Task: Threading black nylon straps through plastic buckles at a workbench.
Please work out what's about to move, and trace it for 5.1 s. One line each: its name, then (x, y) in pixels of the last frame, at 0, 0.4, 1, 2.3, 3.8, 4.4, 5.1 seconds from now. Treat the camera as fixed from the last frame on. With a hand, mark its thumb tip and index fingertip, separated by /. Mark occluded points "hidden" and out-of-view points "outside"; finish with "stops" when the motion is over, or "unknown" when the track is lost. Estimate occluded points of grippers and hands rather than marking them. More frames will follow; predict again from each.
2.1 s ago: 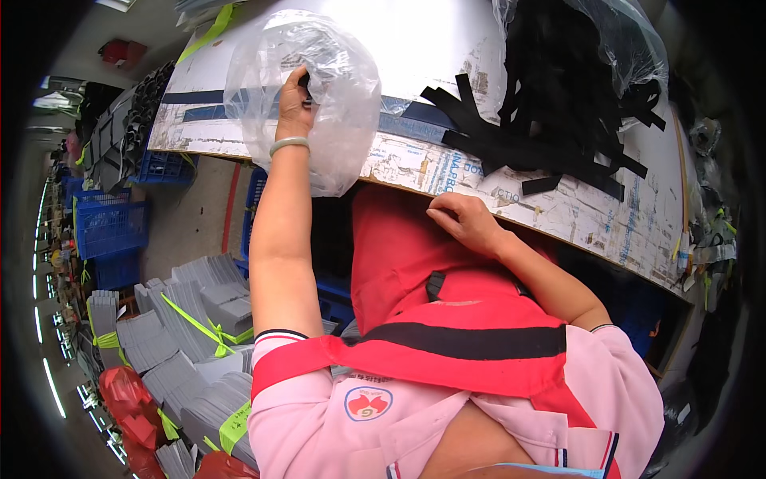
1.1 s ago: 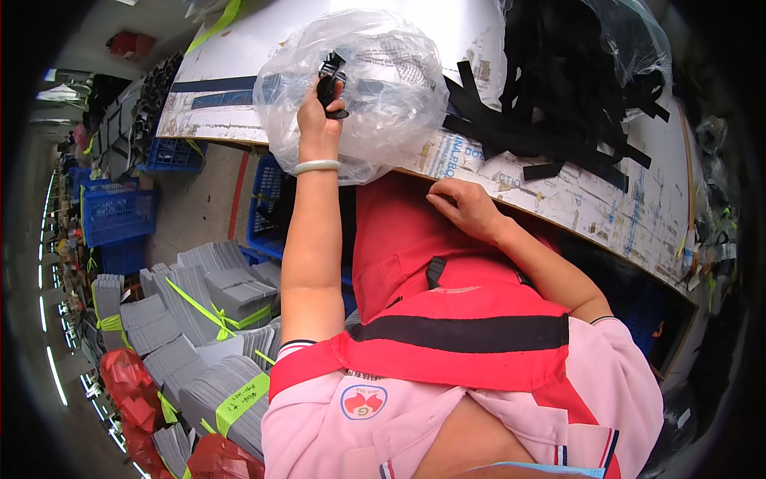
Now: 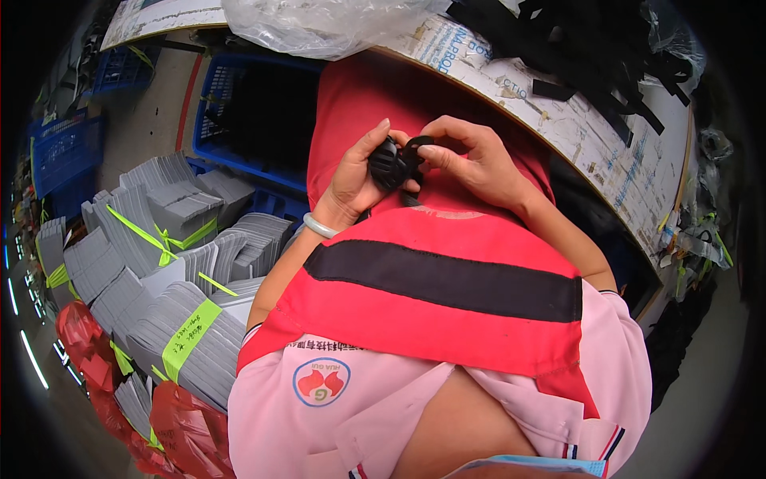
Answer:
handful of black plastic buckles: (390, 163) (392, 165) (383, 150) (394, 133) (393, 112) (392, 111) (388, 104)
black nylon strap: hidden hidden hidden hidden (475, 42) (484, 51) (458, 129)
left hand: (374, 118)/(413, 137) (378, 116)/(416, 132) (386, 108)/(398, 111) (403, 112)/(412, 108) (411, 99)/(412, 99) stops
right hand: (425, 154)/(420, 146) (424, 144)/(421, 136) (434, 114)/(425, 118) (504, 89)/(501, 90) (472, 26)/(476, 20) (465, 45)/(465, 35) (443, 96)/(445, 107)

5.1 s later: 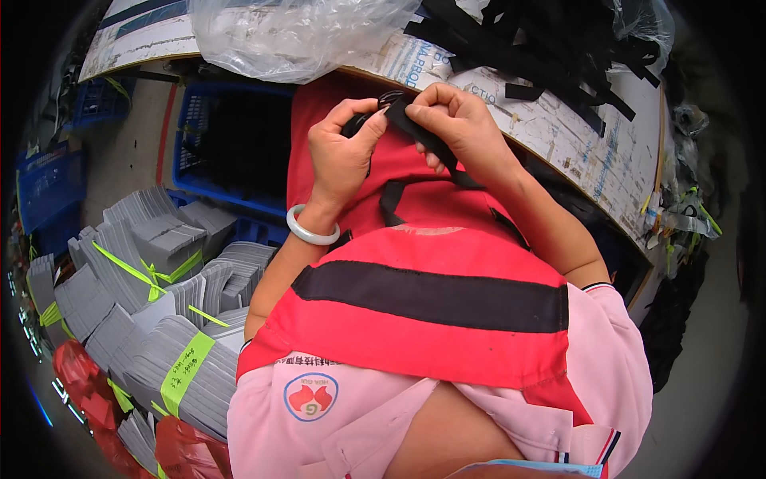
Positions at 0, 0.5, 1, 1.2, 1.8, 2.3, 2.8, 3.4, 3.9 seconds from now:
handful of black plastic buckles: (360, 122) (360, 126) (359, 144) (351, 139) (340, 140) (181, 215) (336, 155) (345, 152) (341, 144)
black nylon strap: (431, 141) (417, 137) (407, 139) (396, 126) (385, 139) (274, 145) hidden hidden hidden
black nylon strap: hidden hidden hidden hidden hidden (426, 33) (380, 106) (386, 129) (403, 141)
left hand: (386, 115)/(383, 110) (380, 114)/(376, 106) (372, 113)/(384, 113) (370, 109)/(372, 102) (370, 130)/(369, 120) (177, 184)/(179, 170) (305, 121)/(348, 106) (369, 146)/(368, 141) (365, 131)/(361, 121)
right hand: (413, 110)/(416, 120) (409, 95)/(402, 102) (398, 118)/(396, 112) (401, 116)/(403, 111) (388, 113)/(383, 116) (427, 33)/(426, 21) (382, 96)/(368, 84) (374, 137)/(370, 127) (377, 113)/(379, 125)

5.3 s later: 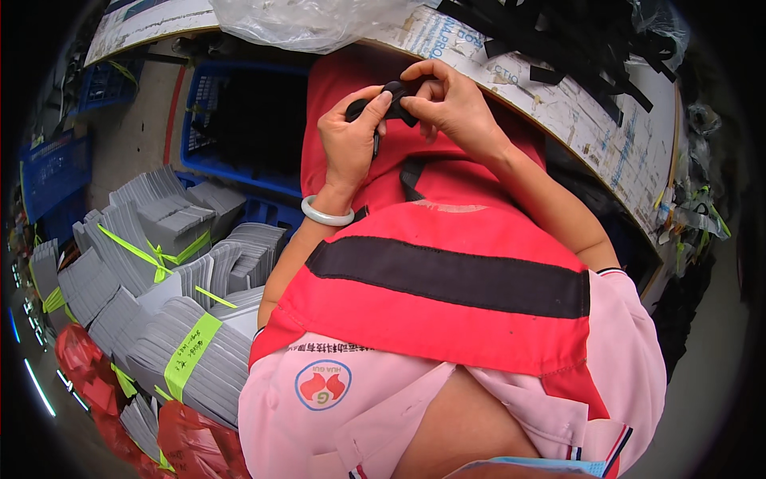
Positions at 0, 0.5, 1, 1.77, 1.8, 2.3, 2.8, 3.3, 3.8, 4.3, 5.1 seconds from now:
handful of black plastic buckles: (363, 117) (351, 119) (323, 154) (365, 125) (366, 125) (358, 120) (354, 111) (363, 117) (355, 125) (350, 124) (279, 155)
black nylon strap: (401, 105) (393, 112) (367, 147) hidden hidden hidden hidden hidden hidden hidden hidden
black nylon strap: hidden hidden hidden (397, 113) (399, 113) (438, 131) (418, 123) (418, 121) (397, 104) (386, 112) hidden
left hand: (386, 97)/(388, 91) (380, 110)/(380, 102) (353, 143)/(354, 135) (397, 124)/(381, 76) (399, 126)/(384, 76) (391, 121)/(389, 93) (380, 102)/(379, 93) (380, 103)/(379, 93) (373, 92)/(375, 86) (375, 107)/(377, 98) (269, 128)/(277, 109)
right hand: (407, 103)/(408, 84) (401, 91)/(392, 102) (374, 118)/(379, 131) (377, 122)/(370, 108) (377, 121)/(374, 111) (397, 96)/(394, 109) (395, 98)/(399, 111) (398, 82)/(384, 80) (402, 96)/(397, 88) (393, 95)/(389, 99) (485, 23)/(479, 5)

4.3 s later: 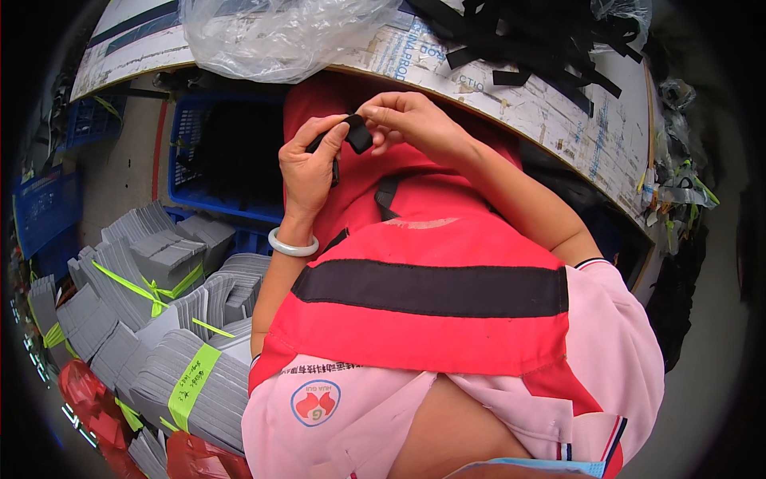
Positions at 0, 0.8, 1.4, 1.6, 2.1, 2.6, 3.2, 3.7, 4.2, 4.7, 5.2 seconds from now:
handful of black plastic buckles: (324, 150) (261, 186) (330, 137) (330, 139) (338, 146) (335, 140) (336, 145) (260, 200) (288, 159) (340, 160) (340, 159)
black nylon strap: hidden (443, 28) (398, 60) (375, 120) (394, 140) (390, 133) (372, 120) (329, 153) hidden hidden hidden
black nylon strap: hidden hidden hidden hidden hidden hidden hidden hidden (434, 13) (376, 135) (388, 140)
left hand: (347, 130)/(348, 121) (249, 159)/(255, 141) (330, 115)/(343, 122) (354, 128)/(351, 131) (353, 125)/(357, 120) (355, 124)/(359, 114) (354, 118)/(352, 107) (254, 163)/(259, 150) (286, 143)/(291, 135) (332, 125)/(361, 125) (347, 130)/(354, 115)
right hand: (362, 117)/(359, 121) (447, 35)/(440, 17) (395, 60)/(393, 56) (362, 123)/(356, 116) (363, 112)/(367, 126) (367, 96)/(358, 106) (374, 113)/(376, 107) (385, 64)/(383, 75) (441, 3)/outside (361, 133)/(358, 133) (361, 107)/(355, 119)

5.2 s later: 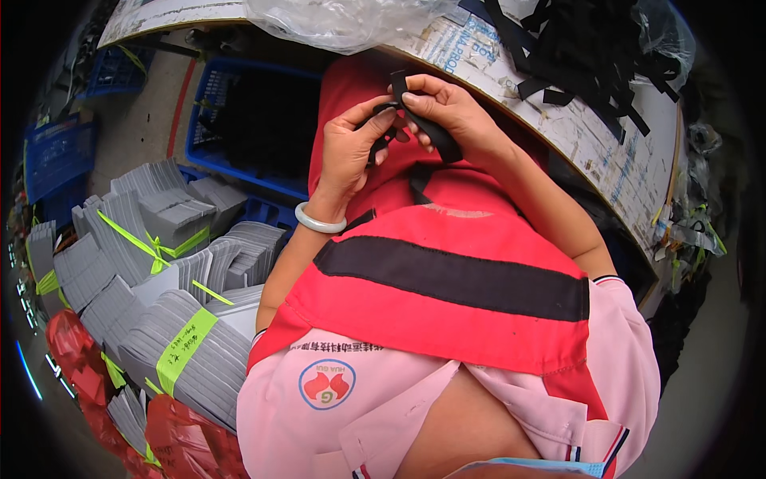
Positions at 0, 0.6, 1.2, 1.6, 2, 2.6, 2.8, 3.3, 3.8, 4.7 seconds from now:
handful of black plastic buckles: (378, 139) (375, 124) (366, 125) (369, 128) (216, 176) (353, 128) (347, 135) (352, 148) (343, 141) (352, 146)
black nylon strap: (431, 129) (423, 131) (410, 114) (400, 128) (329, 97) hidden hidden hidden hidden hidden
black nylon strap: hidden hidden hidden hidden (497, 0) (457, 141) (429, 144) (422, 150) (427, 151) (417, 143)
left hand: (390, 111)/(399, 98) (394, 108)/(395, 96) (384, 99)/(387, 95) (384, 110)/(391, 103) (205, 152)/(207, 138) (349, 102)/(370, 104) (350, 110)/(374, 96) (357, 114)/(376, 95) (348, 100)/(363, 89) (361, 105)/(373, 89)
right hand: (411, 91)/(402, 102) (410, 95)/(402, 97) (416, 106)/(419, 99) (408, 96)/(406, 106) (485, 6)/outside (425, 84)/(420, 80) (398, 104)/(400, 115) (390, 106)/(388, 120) (395, 108)/(398, 121) (398, 92)/(388, 107)

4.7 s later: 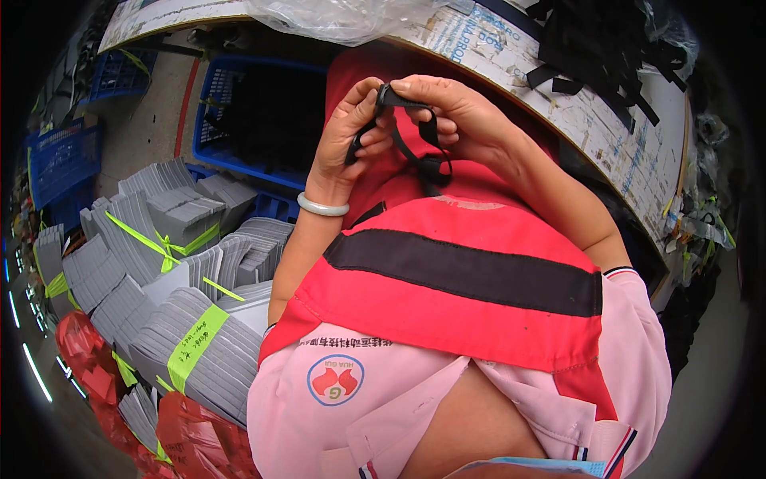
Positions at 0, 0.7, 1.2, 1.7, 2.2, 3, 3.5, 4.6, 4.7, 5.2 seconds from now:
handful of black plastic buckles: (360, 139) (365, 128) (367, 134) (250, 170) (364, 122) (429, 125) (455, 90) (429, 93) (434, 96) (407, 110)
black nylon strap: (426, 134) (406, 82) (409, 101) hidden hidden hidden hidden hidden hidden hidden
black nylon strap: hidden hidden hidden hidden hidden (542, 63) (555, 61) (504, 129) (491, 118) (482, 133)
left hand: (368, 97)/(379, 80) (384, 84)/(384, 78) (390, 99)/(389, 87) (225, 132)/(239, 118) (364, 88)/(383, 89) (432, 103)/(441, 111) (458, 84)/(466, 88) (449, 90)/(447, 81) (449, 90)/(448, 82) (424, 79)/(431, 78)
right hand: (405, 83)/(395, 98) (419, 84)/(423, 84) (411, 77)/(414, 94) (392, 94)/(390, 96) (406, 118)/(408, 133) (551, 71)/(556, 56) (555, 65)/(550, 59) (473, 70)/(461, 75) (471, 72)/(456, 70) (457, 90)/(457, 87)

